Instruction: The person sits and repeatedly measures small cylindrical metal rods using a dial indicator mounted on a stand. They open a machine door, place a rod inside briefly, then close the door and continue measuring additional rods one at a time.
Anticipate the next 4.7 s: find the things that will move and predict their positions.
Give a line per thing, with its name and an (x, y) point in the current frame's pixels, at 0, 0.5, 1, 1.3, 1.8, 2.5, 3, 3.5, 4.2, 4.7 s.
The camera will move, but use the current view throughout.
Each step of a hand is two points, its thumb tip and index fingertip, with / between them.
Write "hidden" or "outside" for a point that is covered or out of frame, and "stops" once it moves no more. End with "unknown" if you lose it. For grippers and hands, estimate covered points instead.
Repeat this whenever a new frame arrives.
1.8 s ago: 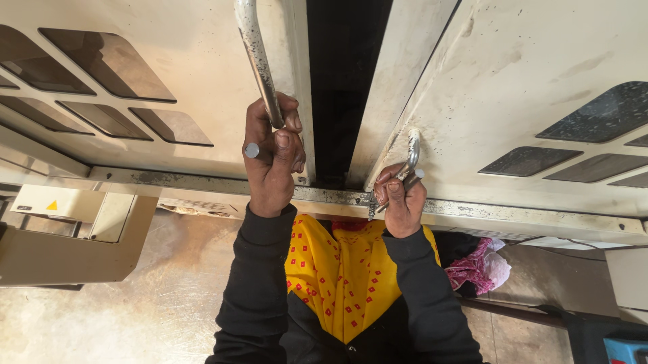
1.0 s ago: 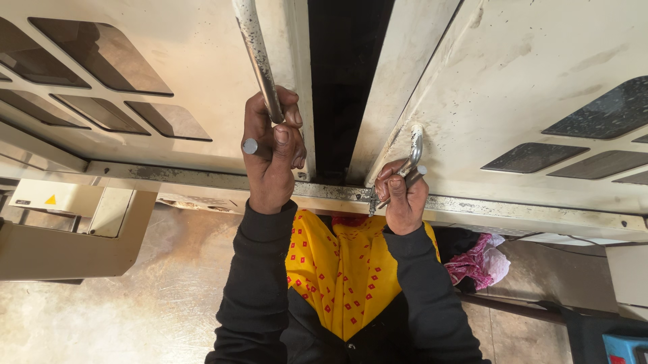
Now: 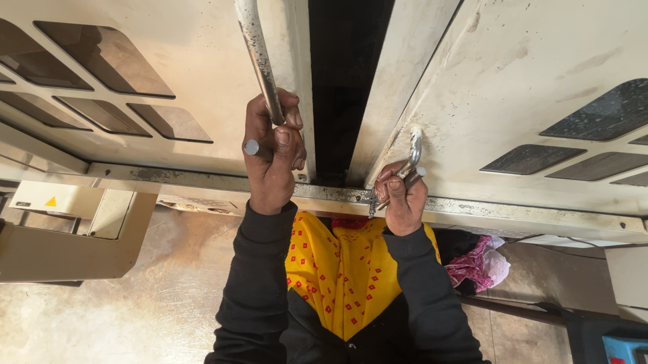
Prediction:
cream sliding door with long handle: (167, 86) (168, 87) (166, 87) (166, 87) (165, 86) (164, 87) (164, 87) (164, 87) (161, 87) (48, 73)
cream sliding door with short handle: (532, 108) (531, 108) (532, 108) (532, 109) (533, 108) (534, 108) (533, 108) (533, 108) (533, 108) (583, 131)
plain steel rod: (257, 151) (257, 151) (257, 151) (257, 151) (257, 151) (259, 150) (259, 149) (259, 150) (265, 134) (146, 118)
plain steel rod: (403, 187) (402, 187) (403, 188) (402, 188) (403, 188) (404, 187) (403, 188) (402, 187) (402, 186) (493, 188)
left hand: (286, 127)/(289, 96) (286, 126)/(290, 97) (286, 127)/(290, 98) (287, 126)/(290, 98) (286, 127)/(291, 98) (288, 126)/(290, 97) (287, 125)/(292, 98) (287, 126)/(292, 97) (286, 101)/(297, 110) (160, 84)/(178, 94)

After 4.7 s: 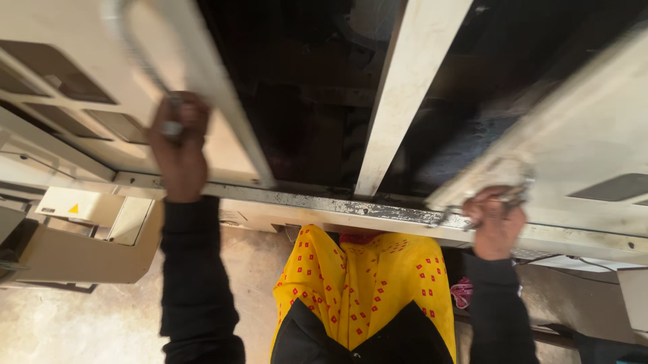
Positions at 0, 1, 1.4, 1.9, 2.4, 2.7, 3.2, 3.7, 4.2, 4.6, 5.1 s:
cream sliding door with long handle: (101, 91) outside stops
plain steel rod: (172, 131) (169, 150) (201, 63) (257, 143) (236, 176) (240, 180) (241, 179) (244, 176) (241, 177) (231, 173) (221, 167)
plain steel rod: (496, 205) (347, 203) (312, 202) (314, 197) (250, 56) (226, 29) (209, 23) (211, 22) (210, 22) (206, 24) (196, 21)
machined steel rod: hidden (190, 22) (188, 27) (263, 133) (232, 164) (233, 163) (231, 161) (231, 159) (228, 158) (219, 157) (219, 154)
left hand: (187, 102)/(202, 111) (157, 132)/(164, 125) (211, 60)/(211, 50) (262, 144)/(278, 134) (240, 179)/(235, 162) (243, 183)/(238, 164) (243, 183)/(237, 163) (245, 181)/(238, 162) (242, 179)/(235, 162) (234, 170)/(227, 160) (234, 159)/(232, 152)
right hand: (495, 202)/(480, 200) (381, 222)/(379, 207) (316, 201)/(306, 190) (321, 201)/(317, 190) (267, 63)/(285, 48) (244, 30)/(260, 18) (214, 31)/(243, 9) (211, 47)/(240, 9) (211, 48)/(240, 7) (225, 25)/(224, 22) (260, 180)/(261, 160)

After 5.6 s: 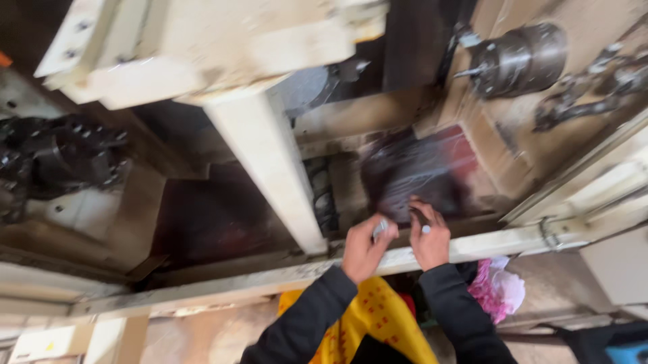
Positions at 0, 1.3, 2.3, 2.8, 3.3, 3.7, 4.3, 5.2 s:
plain steel rod: (425, 229) (420, 203) hidden hidden hidden hidden (472, 74) (472, 74)
machined steel rod: (380, 230) (373, 238) (387, 260) (383, 261) (386, 260) (384, 259) (379, 267) (382, 261)
machined steel rod: (467, 73) (380, 226) (380, 235) (378, 233) (381, 236) stops
left hand: (390, 227)/(390, 227) (381, 239)/(379, 234) (384, 264)/(383, 253) (379, 267)/(379, 254) (383, 266)/(382, 252) (380, 265)/(380, 252) (377, 273)/(376, 259) (379, 268)/(377, 254)

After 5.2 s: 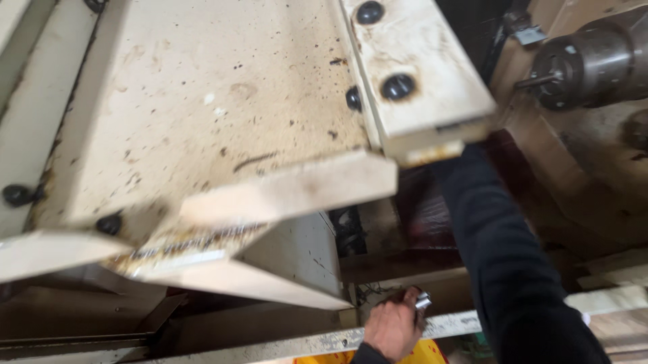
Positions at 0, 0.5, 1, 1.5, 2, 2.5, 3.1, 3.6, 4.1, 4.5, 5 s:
cream sliding door with short handle: hidden outside (606, 248) (468, 255) (431, 251) (403, 247) (447, 228) (463, 224) (481, 213) (500, 207) (468, 217)
machined steel rod: (421, 302) (424, 286) (429, 285) outside outside outside outside outside (296, 357) (342, 349) (302, 358)
machined steel rod: (422, 296) (428, 281) (432, 279) hidden hidden hidden outside outside (306, 343) (356, 335) (305, 347)
left hand: (418, 312)/(415, 292) (422, 294)/(417, 277) (428, 289)/(426, 276) outside/(277, 352) outside outside outside (93, 356)/(99, 352) (312, 344)/(314, 337) (369, 337)/(372, 335) (322, 342)/(335, 340)
right hand: (418, 100)/(422, 92) outside (635, 249)/outside (464, 268)/(479, 251) unknown

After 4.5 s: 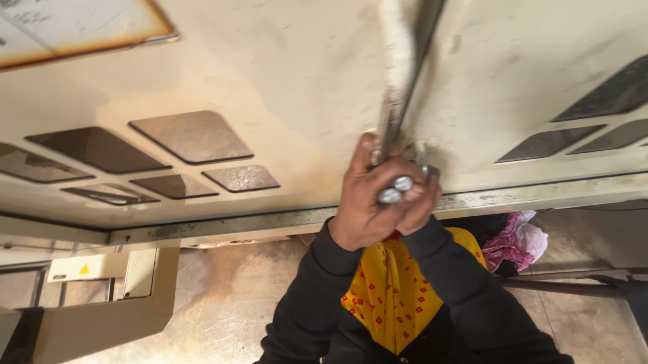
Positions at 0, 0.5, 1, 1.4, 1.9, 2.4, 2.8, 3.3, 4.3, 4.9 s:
cream sliding door with long handle: (213, 116) (217, 153) stops
cream sliding door with short handle: (532, 101) (495, 114) stops
machined steel rod: (389, 196) (331, 226) (367, 271) (362, 276) (377, 282) (376, 284) (381, 285) (400, 289) (383, 281) (381, 302)
machined steel rod: (403, 184) (334, 218) (375, 270) (411, 276) (405, 291) (404, 296) (405, 288) (450, 267) (418, 269) (387, 293)
left hand: (415, 186)/(421, 181) (350, 214)/(361, 215) (370, 276)/(382, 276) (351, 265)/(372, 256) (362, 277)/(390, 263) (370, 287)/(398, 278) (371, 286)/(401, 268) (406, 297)/(406, 270) (385, 284)/(401, 290) (370, 279)/(393, 273)
right hand: (394, 170)/(413, 154) (393, 234)/(402, 213) (379, 292)/(371, 286) (419, 297)/(413, 268) (427, 313)/(416, 282) (423, 318)/(411, 292) (427, 305)/(404, 290) (435, 284)/(425, 271) (427, 286)/(413, 257) (409, 302)/(398, 282)

